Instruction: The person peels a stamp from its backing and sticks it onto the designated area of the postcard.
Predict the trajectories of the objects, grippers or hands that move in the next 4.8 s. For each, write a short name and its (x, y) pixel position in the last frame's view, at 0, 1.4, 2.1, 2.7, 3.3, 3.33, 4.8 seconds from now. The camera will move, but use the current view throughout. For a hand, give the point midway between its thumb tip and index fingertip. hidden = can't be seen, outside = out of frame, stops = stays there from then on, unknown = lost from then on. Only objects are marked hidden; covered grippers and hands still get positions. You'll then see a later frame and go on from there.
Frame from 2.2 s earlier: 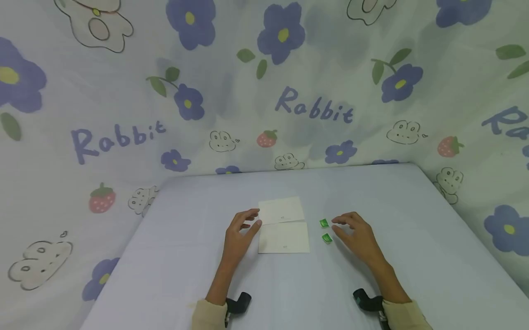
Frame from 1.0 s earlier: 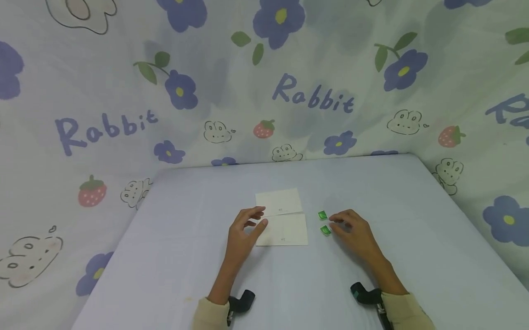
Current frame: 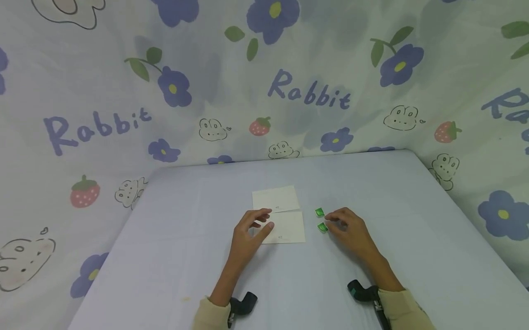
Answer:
left hand: (263, 218) (272, 223) (276, 225) stops

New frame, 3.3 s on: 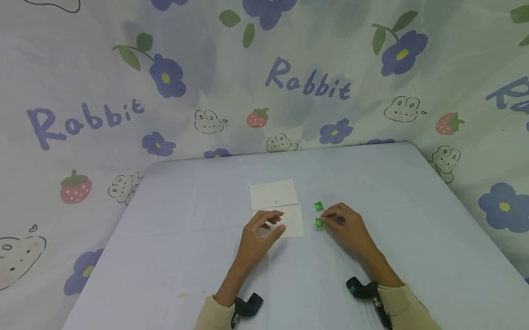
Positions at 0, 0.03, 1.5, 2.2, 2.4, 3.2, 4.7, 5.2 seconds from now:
small green stamp: (319, 223) (319, 223) (315, 223) (313, 225) (313, 225) (311, 227) (307, 228) (306, 229)
left hand: (275, 222) (275, 222) (278, 223) (279, 224) (280, 224) (282, 225) (286, 227) (287, 228)
right hand: (314, 221) (314, 221) (310, 220) (307, 222) (307, 223) (305, 225) (302, 226) (301, 227)

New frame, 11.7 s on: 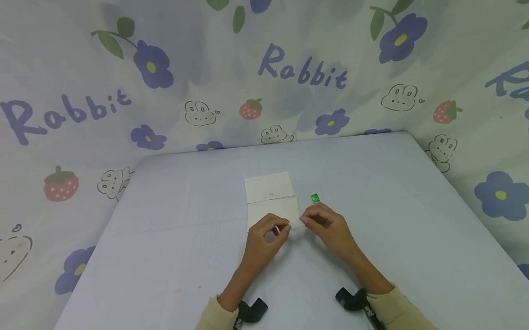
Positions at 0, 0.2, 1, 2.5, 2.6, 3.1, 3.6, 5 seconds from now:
small translucent stamp backing: hidden hidden hidden (299, 217) (304, 216) (310, 212) (310, 219) hidden
right hand: (295, 222) (297, 221) (288, 231) (297, 221) (299, 219) (305, 216) stops

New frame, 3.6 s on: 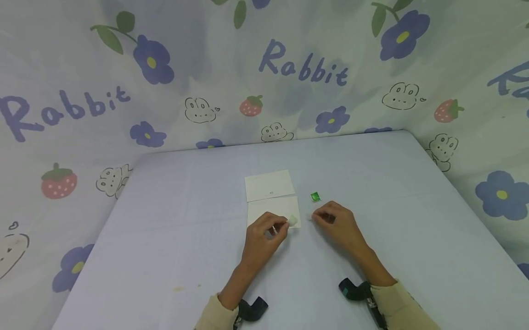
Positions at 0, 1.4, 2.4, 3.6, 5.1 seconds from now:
left hand: (279, 226) (279, 225) (277, 226) (277, 224) (255, 207)
right hand: (306, 218) (306, 216) (286, 226) (285, 226) (288, 221)

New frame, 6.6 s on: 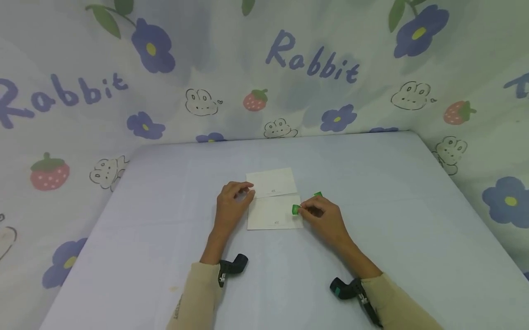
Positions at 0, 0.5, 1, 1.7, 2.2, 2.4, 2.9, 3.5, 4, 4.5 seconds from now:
small green stamp: (296, 210) (296, 200) (295, 194) (295, 188) (293, 184) (292, 182) (291, 176) stops
right hand: (291, 212) (291, 202) (291, 196) (290, 189) (289, 186) (288, 183) (287, 176) (286, 173) stops

